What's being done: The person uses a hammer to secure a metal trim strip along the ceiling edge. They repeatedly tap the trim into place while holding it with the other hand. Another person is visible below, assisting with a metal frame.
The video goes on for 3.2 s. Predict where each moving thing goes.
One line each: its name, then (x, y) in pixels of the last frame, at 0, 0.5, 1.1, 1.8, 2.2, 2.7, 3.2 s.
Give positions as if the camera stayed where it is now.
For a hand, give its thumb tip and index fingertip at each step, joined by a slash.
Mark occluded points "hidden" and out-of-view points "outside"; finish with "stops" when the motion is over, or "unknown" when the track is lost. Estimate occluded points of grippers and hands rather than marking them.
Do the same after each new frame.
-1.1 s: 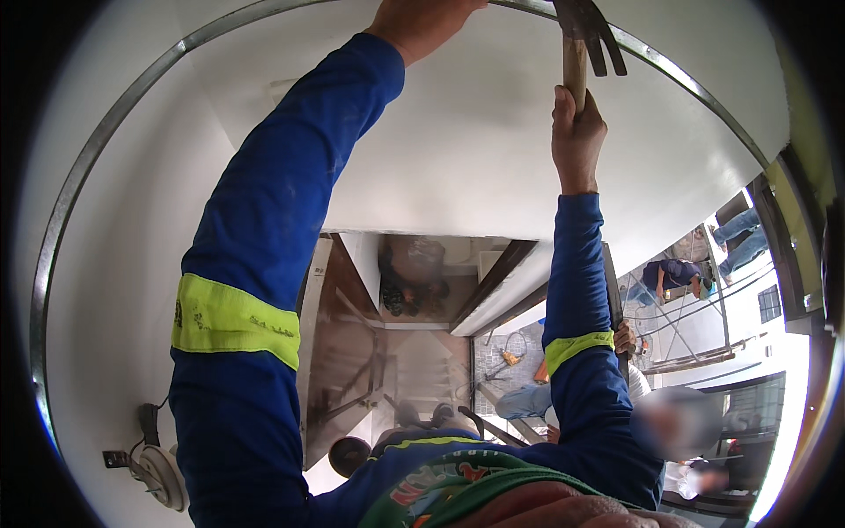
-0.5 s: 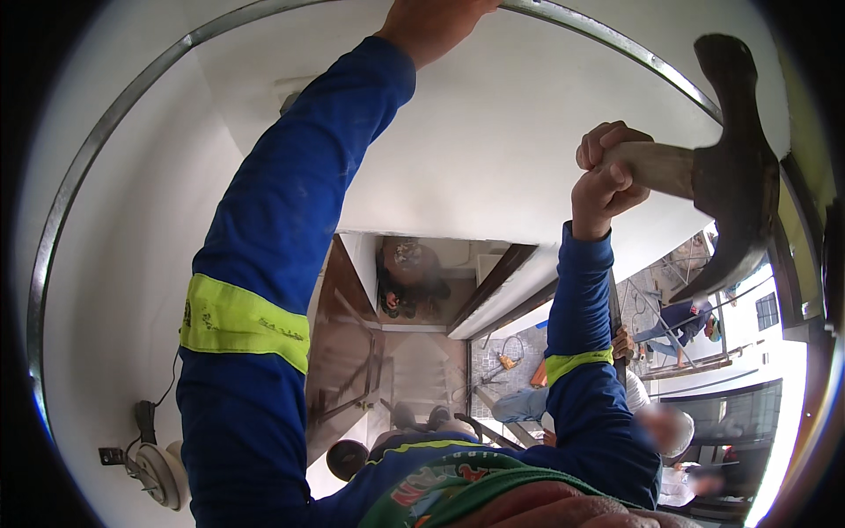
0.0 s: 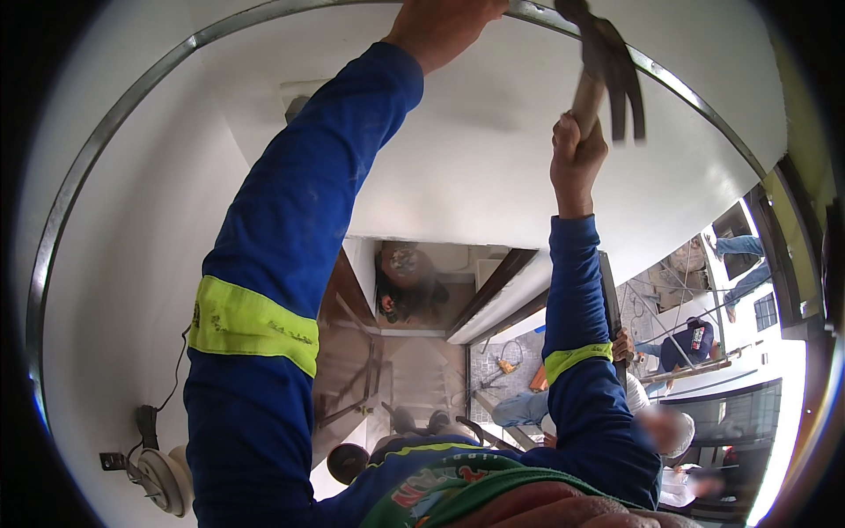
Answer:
claw hammer with wooden handle: (595, 79) (591, 68) (660, 170) (681, 234) (666, 215) (581, 51) (573, 65)
right hand: (562, 104)/(562, 115) (564, 109)/(566, 118) (590, 144)/(582, 138) (605, 164)/(595, 142) (601, 157)/(590, 138) (557, 90)/(564, 103) (565, 101)/(567, 110)

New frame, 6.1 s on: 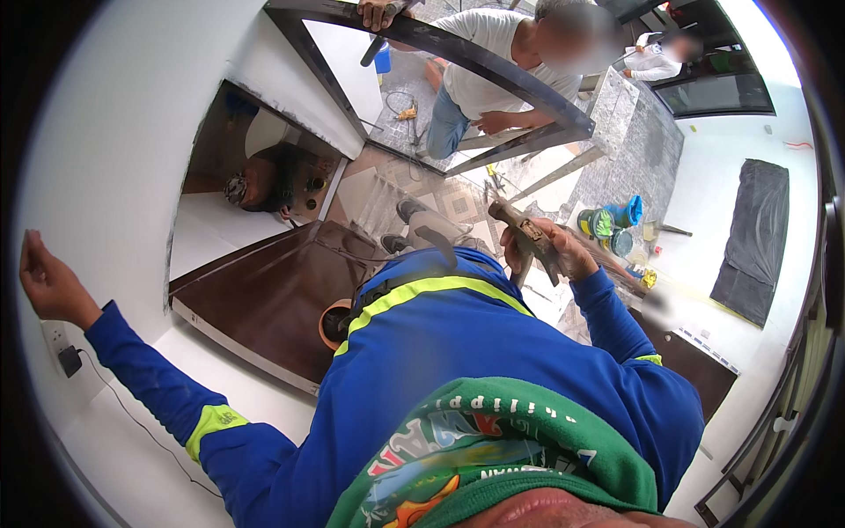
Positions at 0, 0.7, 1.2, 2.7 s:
claw hammer with wooden handle: (531, 240) (522, 271) (513, 270) hidden
left hand: (74, 209)/(75, 204) (346, 325)/(344, 317) (356, 318)/(352, 314) (358, 315)/(359, 315)
right hand: (564, 238)/(506, 242) (523, 288)/(513, 265) (494, 233)/(484, 226) (460, 230)/(452, 224)

